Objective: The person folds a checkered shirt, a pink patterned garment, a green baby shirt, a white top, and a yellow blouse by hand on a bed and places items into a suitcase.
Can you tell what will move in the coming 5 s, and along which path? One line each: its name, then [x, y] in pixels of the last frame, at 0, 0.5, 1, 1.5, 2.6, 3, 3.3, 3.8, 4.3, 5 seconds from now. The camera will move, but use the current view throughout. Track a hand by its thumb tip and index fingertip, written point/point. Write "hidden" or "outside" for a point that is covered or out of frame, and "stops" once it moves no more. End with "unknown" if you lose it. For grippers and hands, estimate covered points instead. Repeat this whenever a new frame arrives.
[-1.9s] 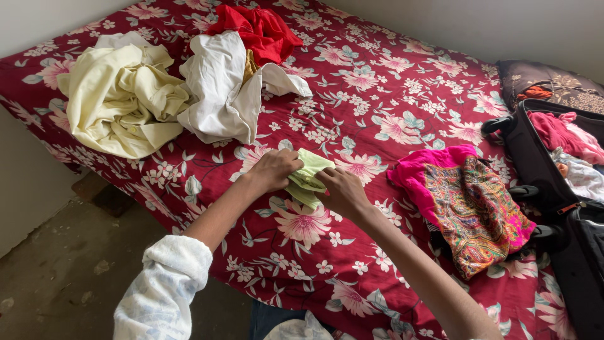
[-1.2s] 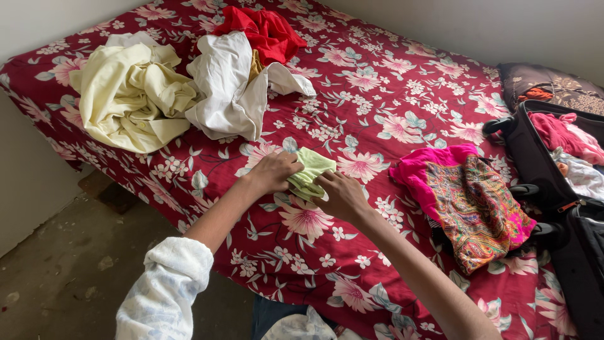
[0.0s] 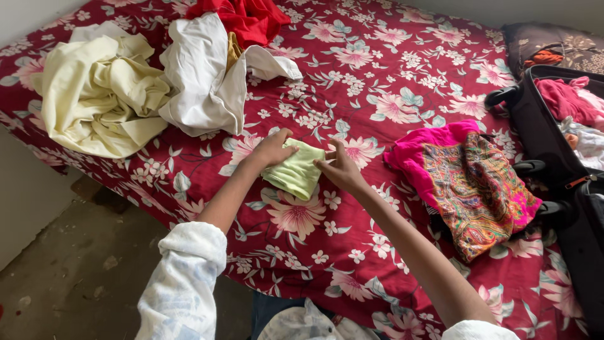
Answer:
light green baby shirt: [295, 169] [298, 167] [333, 144] [415, 140] [463, 155] [457, 158] [455, 158] [458, 159] [459, 153] [475, 152]
left hand: [299, 149]/[290, 131] [313, 153]/[305, 126] [326, 134]/[332, 138] [419, 119]/[413, 107] [476, 132]/[491, 117] [469, 139]/[475, 125] [469, 139]/[475, 126] [467, 138]/[473, 124] [456, 141]/[464, 127] [412, 118]/[420, 100]
right hand: [316, 163]/[332, 140] [315, 162]/[318, 154] [353, 132]/[354, 126] [452, 133]/[448, 137] [465, 151]/[486, 128] [447, 165]/[470, 135] [446, 167]/[468, 136] [446, 167]/[470, 139] [444, 165]/[467, 137] [406, 122]/[426, 99]

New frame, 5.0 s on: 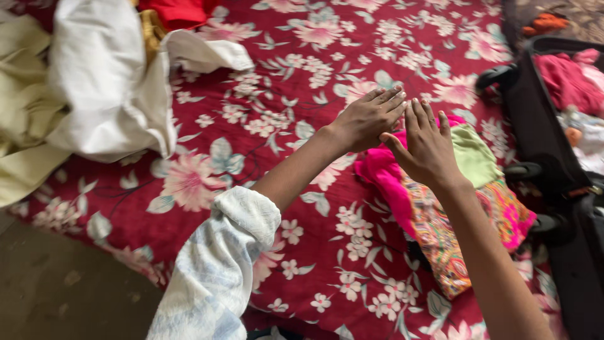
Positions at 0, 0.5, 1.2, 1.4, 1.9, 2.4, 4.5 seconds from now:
white long-sleeved shirt: [109, 85] [109, 85] [109, 85] [109, 85] [120, 59] [161, 65] [160, 76]
left hand: [392, 127]/[403, 101] [271, 111]/[267, 79] [124, 116]/[100, 80] [98, 100]/[68, 70] [173, 117]/[168, 101] [138, 92]/[142, 99] outside
right hand: [383, 138]/[411, 103] [254, 125]/[272, 80] [112, 134]/[106, 78] [84, 126]/[70, 65] [82, 98]/[66, 66] [173, 78]/[169, 67] outside

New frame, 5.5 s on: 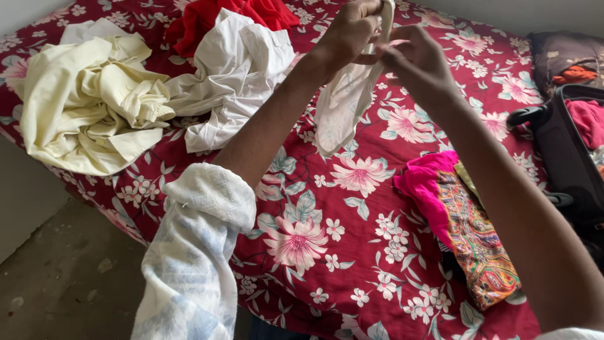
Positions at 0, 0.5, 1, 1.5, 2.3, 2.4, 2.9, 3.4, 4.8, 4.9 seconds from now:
small white sleeveless top: [347, 94] [379, 87] [389, 118] [374, 113] [365, 126] [365, 128] [368, 122] [386, 127] [340, 137] [338, 138]
left hand: [380, 19]/[392, 22] [364, 80]/[356, 42] [353, 82]/[357, 92] [351, 91]/[340, 95] [377, 74]/[383, 74] [377, 77]/[386, 75] [375, 78]/[385, 64] [383, 80]/[384, 75] [380, 59]/[382, 51] [382, 59]/[386, 51]
right hand: [383, 54]/[390, 40] [421, 29]/[421, 24] [421, 49]/[428, 30] [430, 69]/[435, 60] [392, 78]/[385, 74] [386, 83]/[383, 68] [393, 83]/[388, 59] [433, 75]/[411, 60] [381, 120]/[379, 98] [367, 131]/[368, 100]

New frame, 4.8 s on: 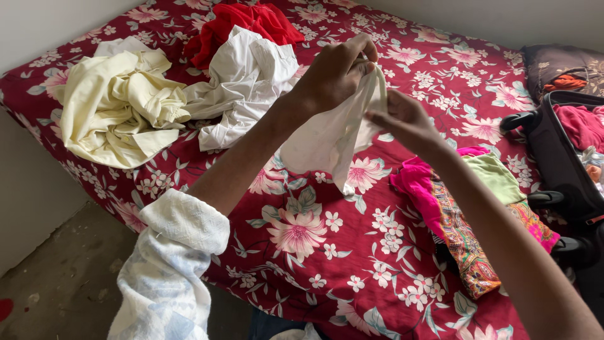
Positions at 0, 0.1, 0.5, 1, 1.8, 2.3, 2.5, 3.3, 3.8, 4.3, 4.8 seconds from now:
small white sleeveless top: [335, 134] [334, 135] [347, 141] [366, 140] [374, 159] [362, 204] [346, 195] [342, 197] stops
left hand: [368, 65]/[369, 58] [370, 65]/[373, 58] [364, 114]/[362, 78] [369, 99]/[375, 102] [363, 118]/[363, 111] [344, 139]/[343, 146] [338, 140]/[332, 141] [351, 148]/[351, 133] [368, 164]/[366, 159] [368, 164]/[361, 159] [375, 159]/[366, 156]
right hand: [371, 117]/[369, 100] [359, 127]/[359, 101] [377, 123]/[372, 115] [380, 117]/[383, 113] [402, 142]/[399, 133] [406, 174]/[393, 174] [383, 156]/[379, 152] [366, 167]/[376, 155] [367, 177]/[375, 173] [378, 174]/[380, 176] [384, 179]/[388, 173]

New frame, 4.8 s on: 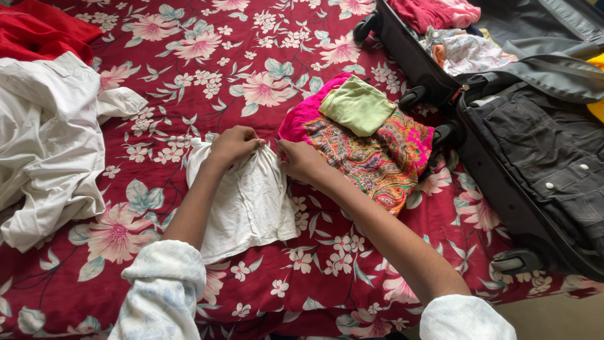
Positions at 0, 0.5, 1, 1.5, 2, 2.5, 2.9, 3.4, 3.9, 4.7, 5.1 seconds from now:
left hand: [263, 144]/[254, 142] [269, 153]/[268, 150] [266, 152]/[268, 147] [263, 151]/[261, 143] [267, 156]/[259, 145] [264, 157]/[256, 146] [263, 156]/[256, 147] [267, 144]/[265, 139] [258, 150]/[271, 144] [257, 146]/[265, 142] [252, 142]/[267, 134]
right hand: [279, 162]/[281, 154] [278, 169]/[271, 155] [269, 176]/[270, 160] [273, 171]/[277, 146] [275, 173]/[278, 154] [274, 173]/[276, 155] [273, 173]/[275, 154] [272, 169]/[281, 160] [271, 189]/[271, 173] [273, 187]/[270, 171] [288, 203]/[282, 187]

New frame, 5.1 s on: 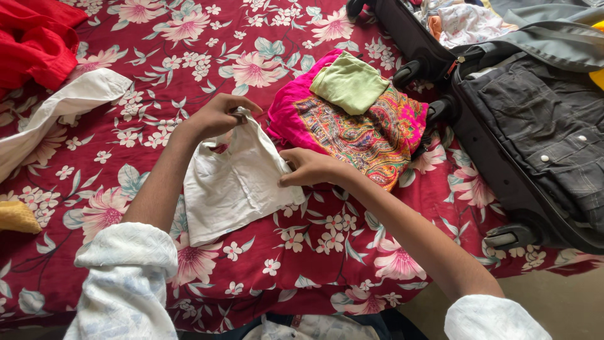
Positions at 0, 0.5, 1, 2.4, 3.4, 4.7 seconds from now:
small white sleeveless top: [237, 179] [239, 173] [226, 178] [229, 179] [237, 145] [237, 178]
left hand: [242, 123]/[257, 115] [243, 115]/[251, 108] [221, 122]/[237, 113] [228, 140]/[229, 127] [241, 108]/[247, 86] [231, 174]/[233, 158]
right hand: [281, 184]/[274, 169] [282, 164]/[282, 145] [241, 184]/[246, 166] [239, 158]/[248, 121] [247, 92]/[246, 82] [253, 186]/[238, 169]

